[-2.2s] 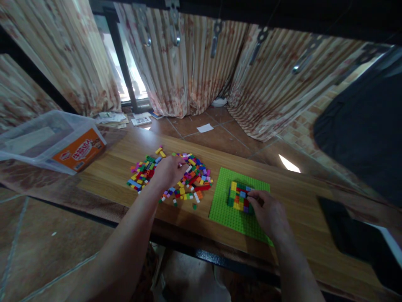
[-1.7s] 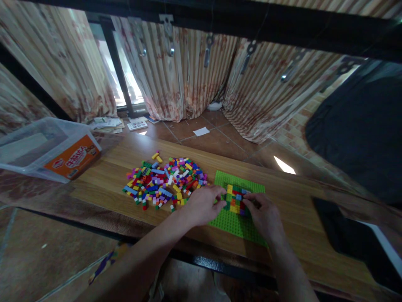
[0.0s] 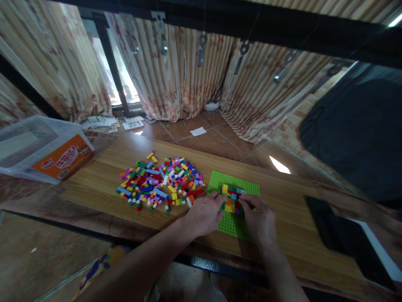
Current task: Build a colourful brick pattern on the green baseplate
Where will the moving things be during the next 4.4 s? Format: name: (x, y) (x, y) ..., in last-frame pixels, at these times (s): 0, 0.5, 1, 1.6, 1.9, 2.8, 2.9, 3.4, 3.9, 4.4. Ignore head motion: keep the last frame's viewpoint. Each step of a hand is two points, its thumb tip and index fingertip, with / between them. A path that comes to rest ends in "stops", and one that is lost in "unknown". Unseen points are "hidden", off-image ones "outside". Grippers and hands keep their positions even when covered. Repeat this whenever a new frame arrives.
left hand: (223, 213)/(227, 202) (223, 213)/(227, 202) (222, 213)/(226, 202) (222, 214)/(226, 202) (221, 213)/(226, 202) (222, 215)/(225, 204) (222, 215)/(225, 204) (206, 192)/(207, 187) (173, 172)/(176, 177) (177, 175)/(178, 180)
right hand: (241, 199)/(239, 200) (241, 200)/(239, 200) (242, 200)/(239, 201) (241, 201)/(238, 202) (241, 200)/(236, 200) (239, 192)/(244, 188) (239, 192)/(244, 188) (239, 194)/(246, 190) (221, 194)/(217, 190) (194, 207)/(186, 201)

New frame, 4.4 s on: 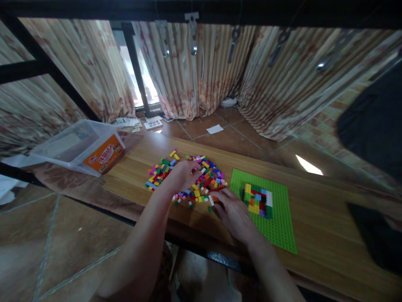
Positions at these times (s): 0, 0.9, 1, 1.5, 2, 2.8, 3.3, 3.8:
orange brick: (215, 199) (225, 191) (226, 193) (235, 193) (266, 204) (264, 203) (262, 203) hidden
left hand: (200, 172)/(201, 177) (225, 192)/(225, 195) (228, 192)/(227, 195) (238, 199)/(235, 199) (250, 207)/(253, 200) (264, 228)/(266, 207) (264, 227)/(264, 206) (256, 223)/(259, 202)
right hand: (217, 205)/(209, 198) (221, 196)/(220, 183) (222, 196)/(222, 183) (233, 201)/(232, 194) (265, 205)/(262, 204) (272, 202)/(270, 200) (266, 201)/(268, 198) (265, 201)/(267, 199)

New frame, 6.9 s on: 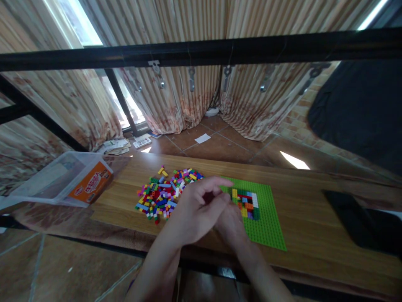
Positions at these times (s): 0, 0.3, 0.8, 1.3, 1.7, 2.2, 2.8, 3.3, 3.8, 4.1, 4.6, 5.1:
left hand: (224, 199)/(231, 190) (243, 214)/(245, 209) (268, 223)/(258, 208) (262, 221)/(255, 207) (240, 202)/(233, 191) (238, 203)/(232, 193) (232, 198)/(227, 188) (251, 221)/(246, 207) (226, 193)/(221, 183) (191, 172)/(187, 166) (189, 174)/(188, 169) (196, 176)/(195, 172)
right hand: (219, 199)/(213, 199) (265, 194)/(263, 194) (255, 200)/(253, 200) (254, 197)/(253, 201) (245, 201)/(253, 201) (247, 202)/(255, 202) (255, 199)/(255, 202) (249, 203)/(253, 200) (266, 194)/(263, 196) (242, 198)/(238, 195) (200, 218)/(199, 207) (197, 212)/(198, 206)

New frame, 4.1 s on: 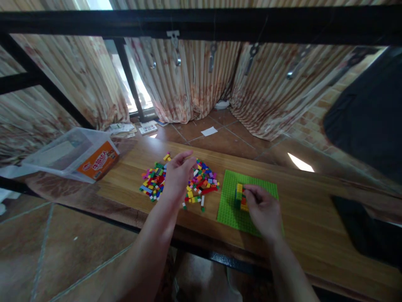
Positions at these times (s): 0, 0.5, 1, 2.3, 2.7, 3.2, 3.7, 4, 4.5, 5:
white brick: (203, 200) (203, 201) (202, 197) (243, 196) stops
left hand: (199, 159)/(195, 153) (197, 161)/(195, 156) (204, 163)/(202, 160) (231, 206)/(234, 192) (235, 208)/(245, 194) (235, 207)/(243, 194) (236, 208)/(243, 195) (231, 214)/(242, 189) (175, 174)/(179, 174) (177, 184)/(181, 179)
right hand: (247, 191)/(242, 189) (201, 206)/(201, 196) (199, 201)/(201, 195) (255, 195)/(252, 192) (259, 193)/(256, 192) (260, 194)/(255, 193) (260, 194)/(255, 193) (263, 192)/(258, 191) (255, 193)/(253, 192) (250, 191)/(249, 190)

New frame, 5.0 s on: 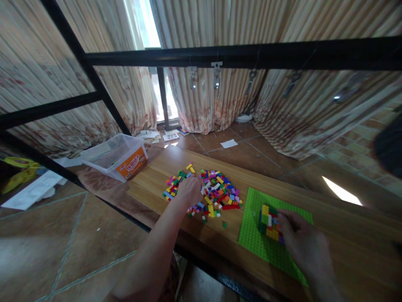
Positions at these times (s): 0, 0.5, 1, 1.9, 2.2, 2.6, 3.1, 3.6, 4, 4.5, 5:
white brick: hidden (232, 200) (253, 211) (288, 221) (280, 219) (274, 217) (272, 217) (274, 220) stops
left hand: (198, 194)/(202, 189) (232, 209)/(235, 204) (252, 220)/(255, 219) (259, 230)/(264, 216) (263, 239)/(270, 223) (264, 241)/(270, 226) (263, 240)/(270, 226) (256, 238)/(273, 219) (261, 231)/(273, 219) (264, 230)/(272, 218) (255, 232)/(268, 208)
right hand: (280, 215)/(277, 214) (272, 210)/(267, 208) (252, 215)/(253, 212) (288, 219)/(284, 216) (282, 218)/(278, 216) (278, 217)/(275, 218) (276, 219)/(274, 220) (303, 217)/(299, 217) (301, 218)/(295, 217) (299, 218)/(291, 217) (302, 217)/(295, 215)

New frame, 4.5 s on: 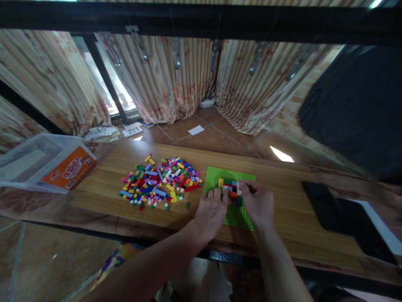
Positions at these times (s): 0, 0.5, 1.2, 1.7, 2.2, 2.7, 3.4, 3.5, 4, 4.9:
small green brick: hidden hidden (179, 200) (179, 200) (180, 200) (194, 185) (194, 186) (193, 186) (192, 188) (233, 188)
left hand: (220, 201)/(226, 189) (212, 205)/(221, 182) (167, 164)/(169, 151) (161, 161)/(163, 150) (164, 163)/(167, 154) (193, 187)/(195, 191) (195, 184)/(194, 190) (194, 184)/(195, 191) (189, 186)/(189, 194) (186, 192)/(187, 197)
right hand: (242, 183)/(238, 184) (243, 182)/(241, 182) (191, 203)/(187, 202) (186, 198)/(183, 198) (182, 201)/(181, 199) (192, 189)/(193, 185) (192, 190)/(194, 184) (193, 189)/(195, 185) (192, 193)/(191, 189) (234, 187)/(233, 186)

